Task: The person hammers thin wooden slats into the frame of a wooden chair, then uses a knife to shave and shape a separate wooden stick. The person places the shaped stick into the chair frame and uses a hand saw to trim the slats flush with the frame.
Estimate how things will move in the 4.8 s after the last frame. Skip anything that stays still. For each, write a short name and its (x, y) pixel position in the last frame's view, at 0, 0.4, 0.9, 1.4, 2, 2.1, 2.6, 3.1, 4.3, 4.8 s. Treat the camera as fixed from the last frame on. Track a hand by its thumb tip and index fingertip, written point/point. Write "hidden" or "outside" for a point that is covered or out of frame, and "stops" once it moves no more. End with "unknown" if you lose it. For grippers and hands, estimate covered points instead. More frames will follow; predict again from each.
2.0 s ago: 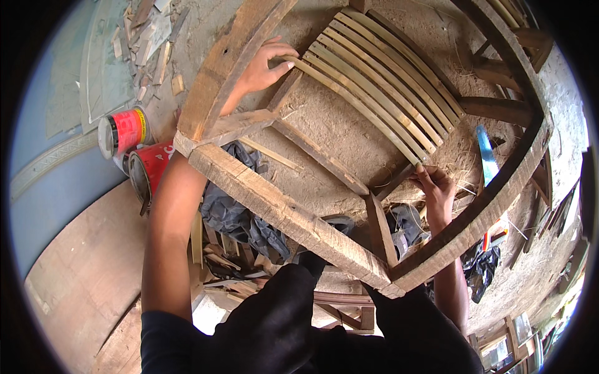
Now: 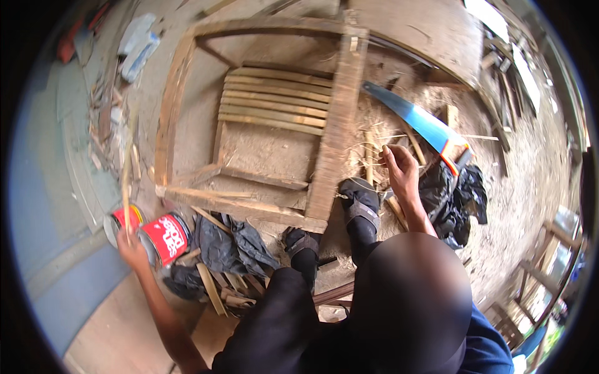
long thin wooden slat: (126, 173) (265, 113) (329, 158) (329, 148) (336, 145) (326, 144) (327, 151) (332, 162) (324, 164) (321, 175)
hand saw with orange handle: (427, 127) (432, 128) (452, 147) (523, 198) (420, 237) (381, 231) (362, 230) (362, 240) (360, 251) (364, 253)
left hand: (130, 227)/(127, 226) (198, 220)/(190, 206) (313, 170)/(309, 157) (316, 186)/(274, 113) (335, 177)/(303, 144) (330, 172)/(299, 143) (303, 165)/(305, 155) (307, 181)/(311, 163) (297, 185)/(308, 169) (306, 187)/(306, 172)
right hand: (388, 150)/(386, 149) (441, 161)/(454, 154) (455, 174)/(461, 177) (522, 239)/(516, 244) (426, 313)/(430, 305) (391, 306)/(398, 296) (374, 301)/(381, 290) (375, 306)/(383, 296) (374, 314)/(382, 307) (378, 315)/(384, 306)

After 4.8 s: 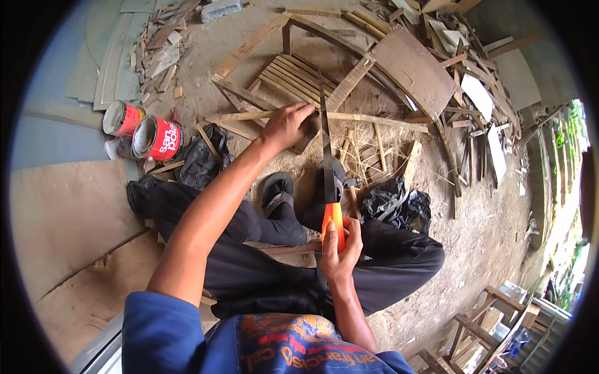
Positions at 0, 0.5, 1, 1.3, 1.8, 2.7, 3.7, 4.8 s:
hand saw with orange handle: (329, 180) (329, 177) (332, 166) (330, 170) (337, 163) (333, 170) (336, 174) (333, 168)
left hand: (308, 119)/(312, 109) (309, 118)/(306, 111) (311, 118)/(307, 111) (312, 116)/(308, 110) (311, 121)/(308, 109) (316, 137)/(309, 114) (312, 137)/(310, 112) (305, 144)/(309, 114)
right hand: (334, 221)/(338, 220) (335, 220)/(337, 220) (337, 213)/(341, 213) (335, 215)/(340, 215) (337, 208)/(345, 210) (334, 220)/(339, 222) (341, 229)/(342, 231) (335, 221)/(339, 222)

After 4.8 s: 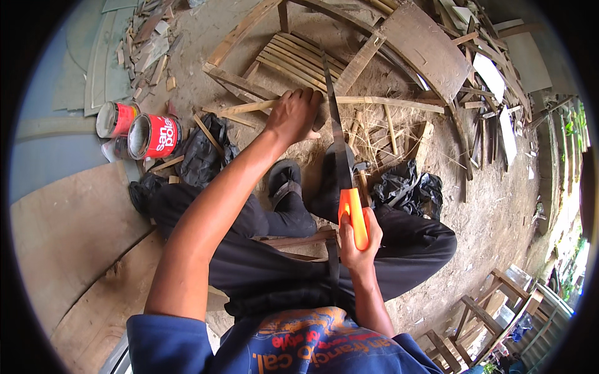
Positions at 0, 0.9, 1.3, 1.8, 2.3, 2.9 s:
hand saw with orange handle: (343, 165) (343, 178) (340, 173) (339, 190) (346, 165) (345, 176)
left hand: (310, 132)/(313, 100) (305, 123)/(309, 97) (311, 130)/(312, 101) (313, 127)/(311, 97) (316, 125)/(314, 94) (321, 123)/(310, 90)
right hand: (346, 222)/(350, 223) (343, 234)/(346, 233) (337, 226)/(343, 226) (336, 237)/(343, 236) (345, 222)/(349, 225) (343, 228)/(348, 229)

